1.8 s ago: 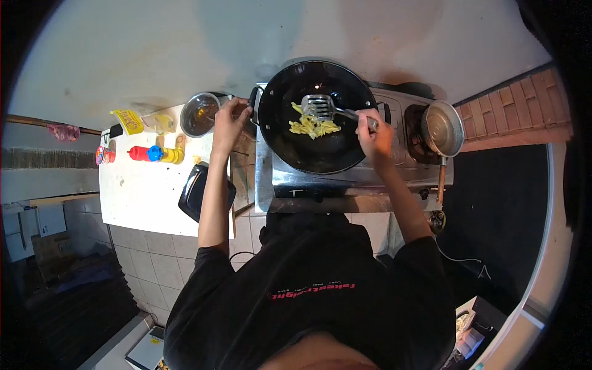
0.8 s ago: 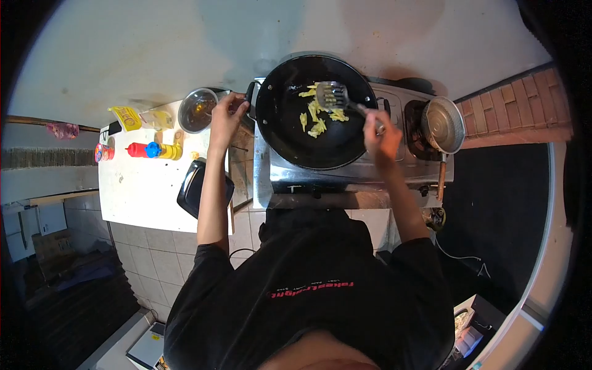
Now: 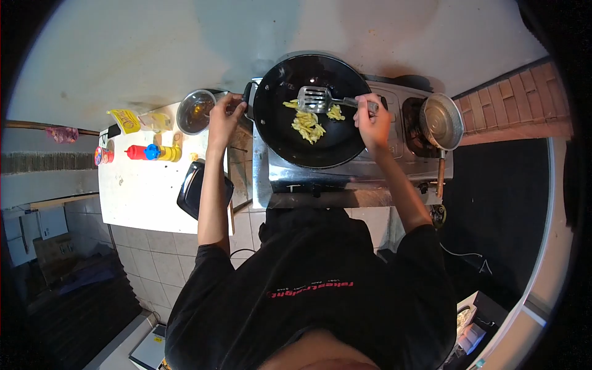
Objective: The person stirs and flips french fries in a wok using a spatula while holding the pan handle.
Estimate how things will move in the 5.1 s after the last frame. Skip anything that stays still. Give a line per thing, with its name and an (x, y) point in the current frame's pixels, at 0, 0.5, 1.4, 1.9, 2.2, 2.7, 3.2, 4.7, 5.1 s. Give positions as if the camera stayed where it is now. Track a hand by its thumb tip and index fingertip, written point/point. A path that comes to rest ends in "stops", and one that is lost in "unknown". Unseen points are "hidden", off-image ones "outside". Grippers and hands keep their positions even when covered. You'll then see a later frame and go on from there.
slotted metal spatula: (334, 102) (339, 117) (358, 106) (337, 106) (343, 99) (345, 113) (337, 114) (342, 110) (342, 110)
pile of french fries: (309, 123) (310, 121) (311, 108) (314, 108) (316, 104) (312, 101) (313, 102) (310, 107) (310, 109)
right hand: (361, 98)/(357, 101) (368, 112)/(364, 116) (374, 110)/(374, 113) (352, 105)/(354, 109) (359, 103)/(361, 105) (355, 132)/(357, 129) (343, 136)/(347, 133) (340, 134)/(344, 130) (346, 134)/(349, 128)

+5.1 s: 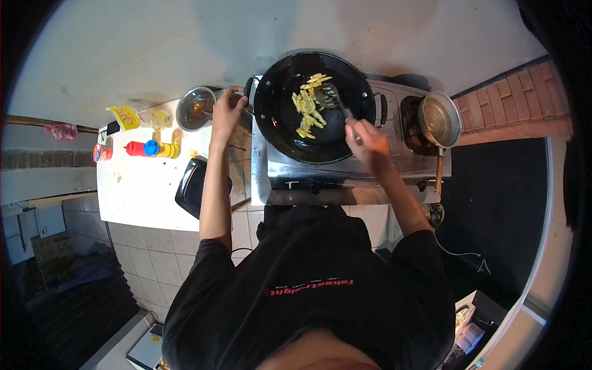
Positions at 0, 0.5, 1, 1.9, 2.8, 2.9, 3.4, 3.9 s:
slotted metal spatula: (341, 105) (345, 90) (328, 103) (330, 105) (355, 94) (362, 92) (326, 103) (312, 142)
pile of french fries: (309, 105) (307, 114) (307, 120) (307, 119) (314, 111) (314, 112) (303, 120) (306, 119)
right hand: (345, 129)/(348, 123) (352, 104)/(354, 101) (352, 108)/(351, 109) (352, 114)/(350, 113) (361, 110)/(363, 107) (364, 107)/(365, 104) (346, 118)/(347, 117) (322, 185)/(321, 173)

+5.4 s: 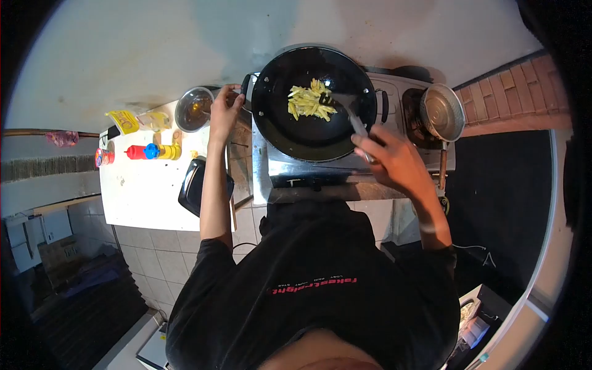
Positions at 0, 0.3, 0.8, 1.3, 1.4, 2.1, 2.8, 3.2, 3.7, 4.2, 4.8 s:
slotted metal spatula: (351, 113) (334, 118) (350, 84) (321, 95) (313, 106) (313, 132) (329, 113) (361, 99) (331, 103) (315, 116) (323, 155)
pile of french fries: (310, 101) (307, 97) (304, 97) (294, 103) (291, 105) (297, 104) (298, 98) (301, 100) (294, 102) (300, 108) (305, 112)
right hand: (364, 157)/(358, 141) (351, 155)/(342, 145) (355, 73)/(360, 74) (340, 99)/(339, 101) (324, 129)/(325, 126) (324, 169)/(318, 161) (345, 146)/(343, 137) (362, 83)/(369, 87) (361, 95)/(352, 97) (325, 147)/(322, 133) (341, 195)/(329, 183)

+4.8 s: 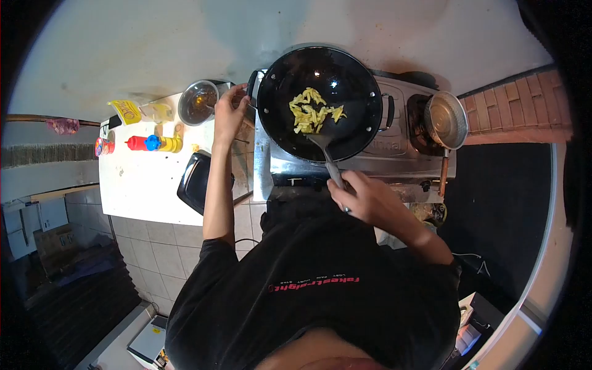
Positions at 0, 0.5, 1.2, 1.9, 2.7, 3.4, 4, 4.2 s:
slotted metal spatula: (327, 155) (376, 107) (333, 97) (314, 136) (338, 78) (359, 80) (329, 98) (311, 97)
pile of french fries: (312, 112) (317, 98) (300, 93) (308, 102) (307, 104) (306, 114) (294, 100) (284, 94)
right hand: (343, 196)/(333, 184) (375, 112)/(382, 107) (359, 91)/(353, 94) (326, 170)/(323, 157) (355, 68)/(352, 68) (366, 65)/(370, 67) (358, 89)/(350, 93) (323, 119)/(324, 111)

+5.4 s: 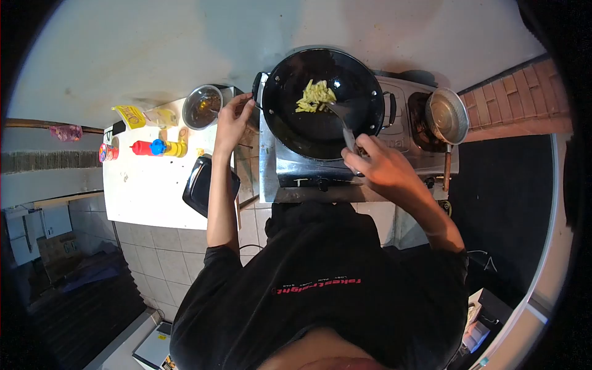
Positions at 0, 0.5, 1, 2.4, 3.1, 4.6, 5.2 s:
slotted metal spatula: (345, 127) (359, 92) (335, 93) (316, 80) (350, 97) (338, 79) (355, 94)
pile of french fries: (315, 96) (314, 99) (300, 99) (320, 102) (315, 108) (327, 115) (321, 114)
left hand: (252, 101)/(251, 95) (256, 87)/(250, 87) (255, 91)/(249, 92) stops
right hand: (361, 168)/(349, 155) (364, 93)/(367, 90) (360, 78)/(354, 83) (340, 99)/(327, 94) (364, 82)/(364, 87) (358, 82)/(351, 77) (362, 70)/(369, 79)

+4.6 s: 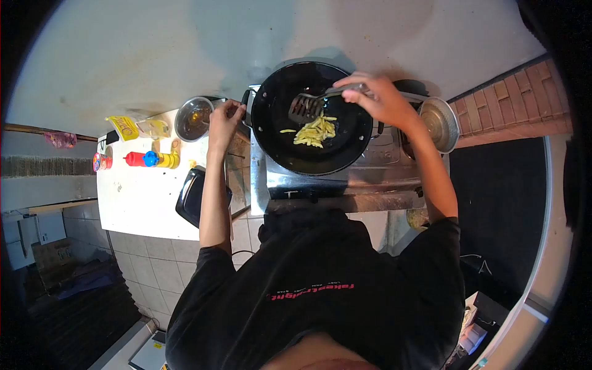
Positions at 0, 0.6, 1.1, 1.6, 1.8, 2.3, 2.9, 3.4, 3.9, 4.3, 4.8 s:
slotted metal spatula: (326, 95) (343, 108) (324, 106) (329, 127) (333, 150) (337, 118) (360, 106) (324, 106) (303, 142) (320, 164) (331, 120)
pile of french fries: (314, 131) (310, 128) (295, 116) (296, 128) (293, 124) (301, 115) (313, 109) (288, 110) (287, 132) (306, 124) (310, 121)
right hand: (345, 98)/(339, 92) (350, 84)/(357, 92) (339, 117)/(339, 111) (341, 164)/(340, 148) (346, 183)/(345, 168) (337, 149)/(339, 138) (358, 103)/(363, 103) (350, 97)/(345, 101) (316, 177)/(312, 165) (332, 207)/(328, 195) (335, 130)/(334, 119)

